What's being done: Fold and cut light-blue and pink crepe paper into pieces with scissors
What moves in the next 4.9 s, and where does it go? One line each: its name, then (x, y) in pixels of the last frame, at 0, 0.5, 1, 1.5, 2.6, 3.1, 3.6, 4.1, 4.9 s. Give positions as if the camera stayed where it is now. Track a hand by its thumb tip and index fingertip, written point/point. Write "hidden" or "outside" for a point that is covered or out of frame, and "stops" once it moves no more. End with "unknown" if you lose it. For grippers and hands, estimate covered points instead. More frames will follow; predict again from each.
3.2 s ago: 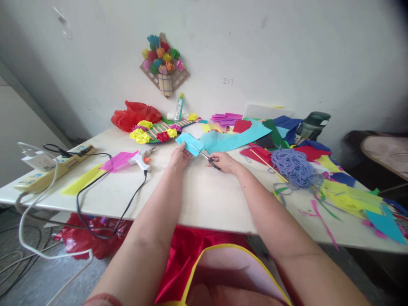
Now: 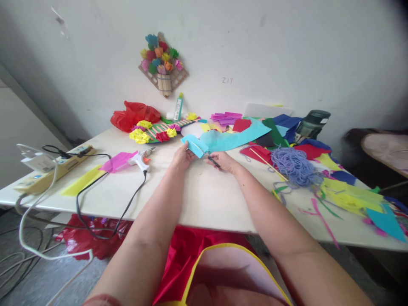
right hand: (204, 161)/(207, 162) (203, 162)/(208, 161) (204, 161)/(209, 159) (205, 160)/(209, 161) (204, 160)/(210, 160) (205, 161)/(210, 160) (205, 163)/(210, 158) (205, 163)/(208, 153) (205, 161)/(211, 150)

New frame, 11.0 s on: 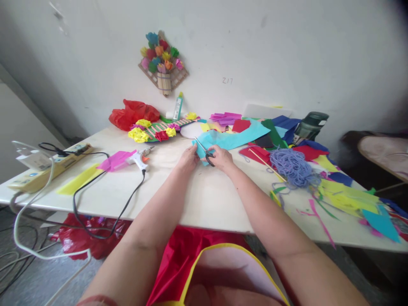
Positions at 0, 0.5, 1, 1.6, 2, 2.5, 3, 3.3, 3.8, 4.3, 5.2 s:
black-handled scissors: (207, 153) (208, 154) (208, 152) (208, 152) (208, 152) (209, 150) (241, 142) (235, 146) (209, 154) (208, 156) (205, 156)
left hand: (198, 143)/(201, 146) (198, 144)/(201, 147) (200, 144)/(203, 147) (200, 144)/(202, 147) (200, 144)/(203, 148) (199, 145)/(203, 147) (195, 143)/(199, 143) (194, 142)/(198, 143) (191, 141)/(195, 143) (192, 141)/(192, 146) (191, 140)/(191, 148)
right hand: (204, 158)/(208, 151) (205, 156)/(208, 153) (206, 157)/(209, 151) (205, 156)/(209, 150) (207, 156)/(210, 150) (207, 155)/(211, 148) (238, 138)/(243, 140) (241, 134)/(233, 142) (206, 158)/(209, 155) (206, 160)/(208, 156) (202, 161)/(206, 156)

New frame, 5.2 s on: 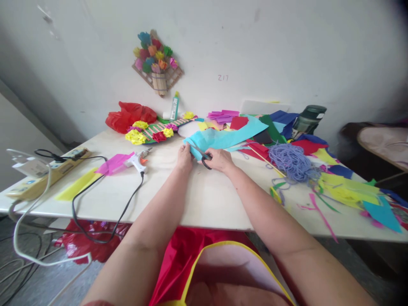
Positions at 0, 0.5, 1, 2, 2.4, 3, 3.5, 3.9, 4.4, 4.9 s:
right hand: (201, 160)/(205, 156) (200, 160)/(204, 156) (200, 159)/(203, 156) (199, 158)/(204, 154) (199, 158)/(204, 154) (198, 158)/(204, 149) stops

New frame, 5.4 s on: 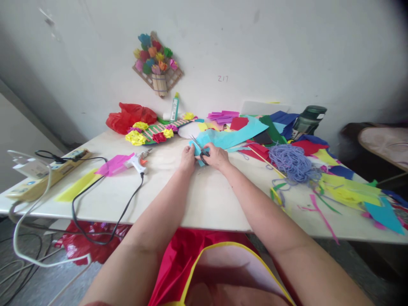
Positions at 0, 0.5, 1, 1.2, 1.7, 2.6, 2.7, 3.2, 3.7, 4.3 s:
black-handled scissors: (201, 151) (202, 151) (201, 151) (201, 150) (202, 150) (237, 148) (239, 148) (235, 154) (242, 155) (242, 155)
left hand: (195, 141)/(193, 149) (195, 141)/(193, 150) (194, 142)/(193, 149) (194, 142)/(192, 149) (196, 142)/(194, 149) (191, 140)/(189, 148) (192, 140)/(189, 148) (191, 140)/(191, 145) (198, 141)/(200, 144) (196, 143)/(197, 148)
right hand: (200, 156)/(204, 148) (201, 155)/(204, 148) (201, 155)/(203, 148) (200, 155)/(203, 148) (200, 155)/(206, 145) (234, 150)/(239, 151) (235, 151)/(241, 150) (234, 151)/(237, 149) (210, 147)/(216, 155) (215, 147)/(218, 153)

